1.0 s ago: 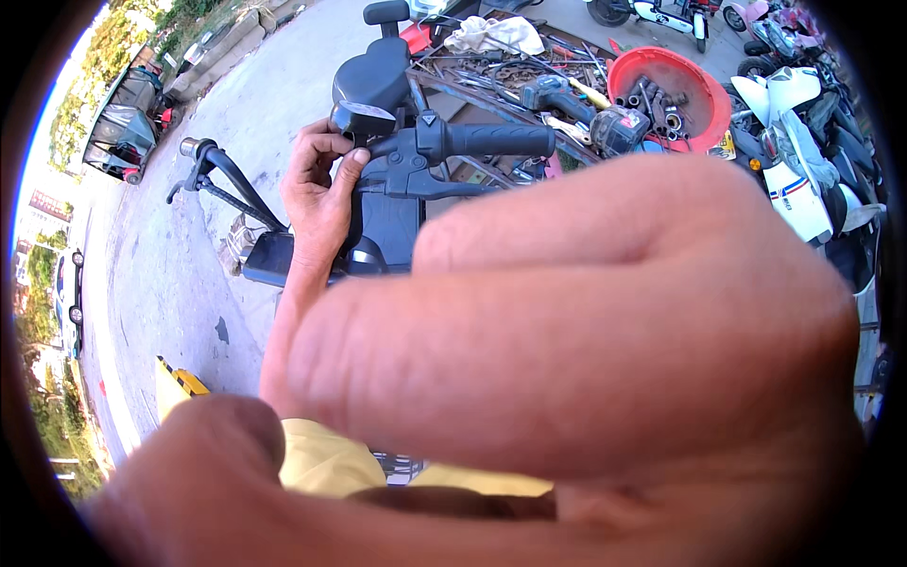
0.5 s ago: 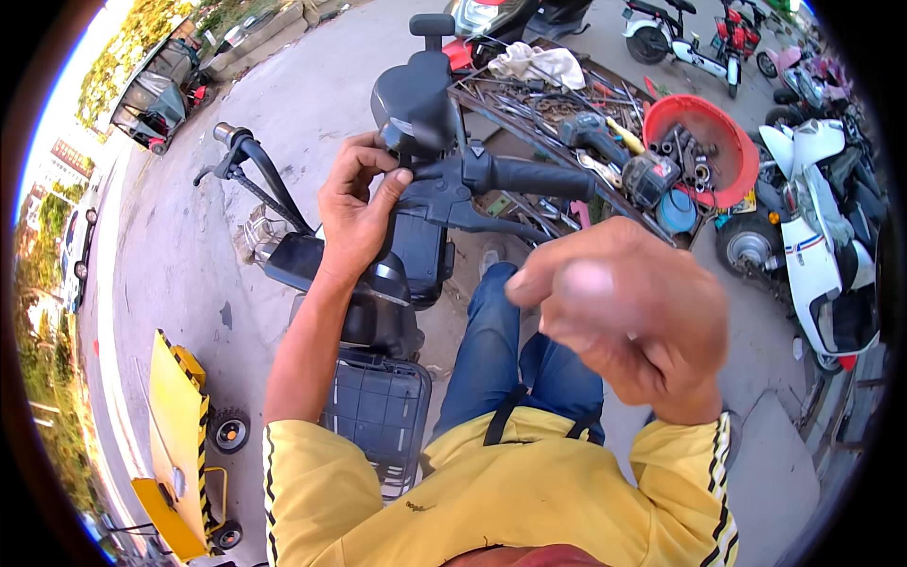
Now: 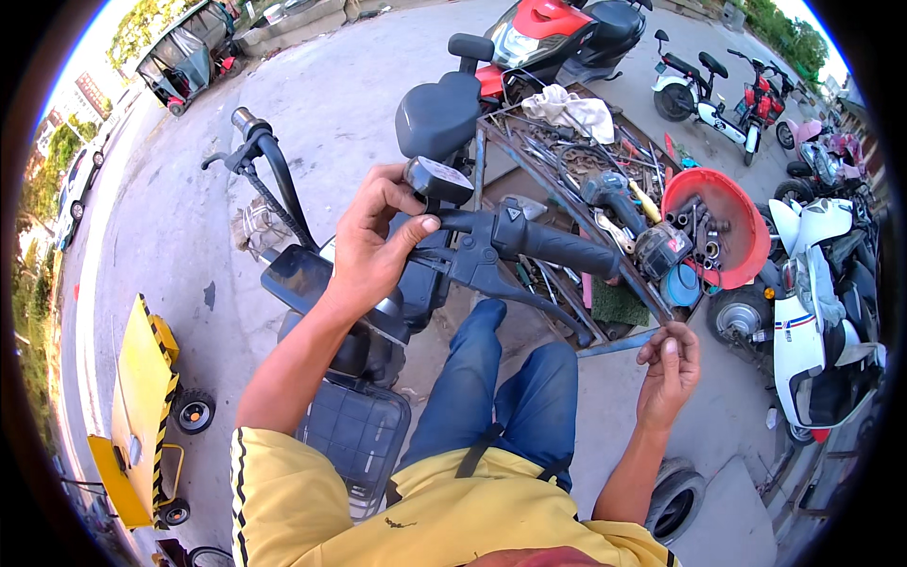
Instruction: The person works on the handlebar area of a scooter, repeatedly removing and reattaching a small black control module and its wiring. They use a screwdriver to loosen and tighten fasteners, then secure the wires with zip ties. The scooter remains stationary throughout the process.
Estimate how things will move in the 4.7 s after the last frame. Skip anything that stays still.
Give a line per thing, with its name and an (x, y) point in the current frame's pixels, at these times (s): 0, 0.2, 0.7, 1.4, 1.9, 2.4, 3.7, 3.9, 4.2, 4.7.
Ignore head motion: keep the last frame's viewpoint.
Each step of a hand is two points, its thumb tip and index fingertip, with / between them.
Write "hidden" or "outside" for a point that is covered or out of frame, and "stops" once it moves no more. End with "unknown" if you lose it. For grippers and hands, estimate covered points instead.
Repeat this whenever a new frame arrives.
large metal scissors: hidden hidden hidden hidden (731, 255) (545, 328) (505, 307) (504, 308) (510, 303) (707, 255)
left hand: (435, 222)/(421, 215) (437, 224)/(423, 212) (405, 209)/(399, 196) (405, 211)/(400, 201) (433, 217)/(440, 197) (445, 213)/(446, 199) (450, 217)/(449, 204) (449, 217)/(447, 206) (448, 221)/(445, 208) (439, 223)/(435, 210)
right hand: (665, 343)/(666, 327) (624, 348)/(623, 337) (595, 368)/(599, 355) (694, 268)/(703, 257) (729, 274)/(729, 257) (597, 377)/(553, 305) (569, 349)/(507, 291) (548, 367)/(506, 289) (544, 339)/(495, 289) (694, 290)/(713, 273)

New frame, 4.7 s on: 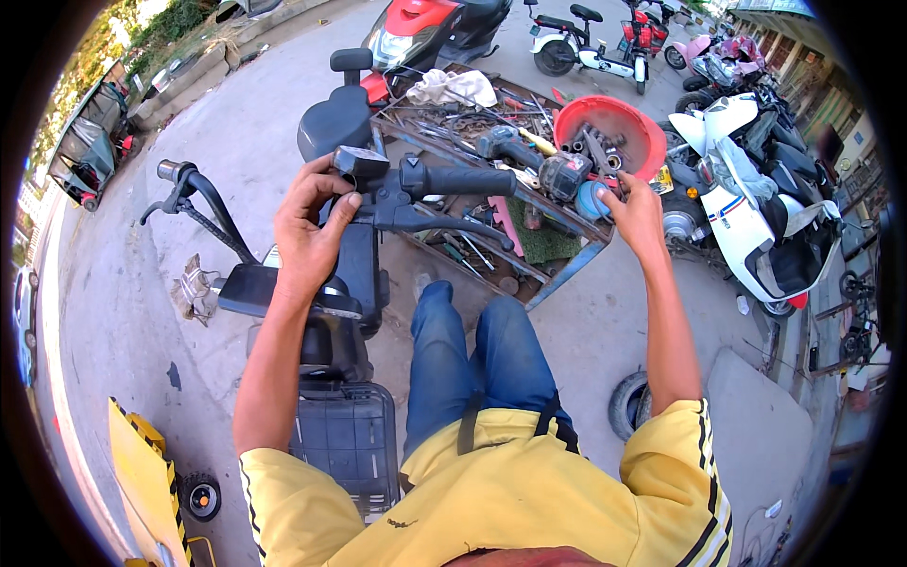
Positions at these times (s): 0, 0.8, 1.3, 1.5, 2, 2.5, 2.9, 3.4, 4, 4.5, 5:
metal tool cart loaded with tools: (489, 156) (489, 156) (489, 156) (489, 156) (489, 156) (489, 156) (489, 156) (489, 156) (502, 153) (511, 150) (550, 167)
left hand: (353, 200)/(346, 190) (350, 206)/(326, 162) (330, 189)/(331, 146) (312, 188)/(311, 147) (287, 197)/(312, 184) (260, 251)/(304, 247) (289, 239)/(327, 249) (264, 274)/(287, 278) outside (643, 482)/(644, 481) (585, 374)/(576, 383)
right hand: (601, 193)/(615, 176) (617, 193)/(620, 179) (594, 333)/(597, 322) (600, 333)/(602, 319) (606, 288)/(609, 274) (574, 257)/(588, 235) (594, 279)/(598, 247) (663, 255)/(640, 276) (605, 190)/(579, 200) (610, 186)/(587, 199) (638, 195)/(620, 209)

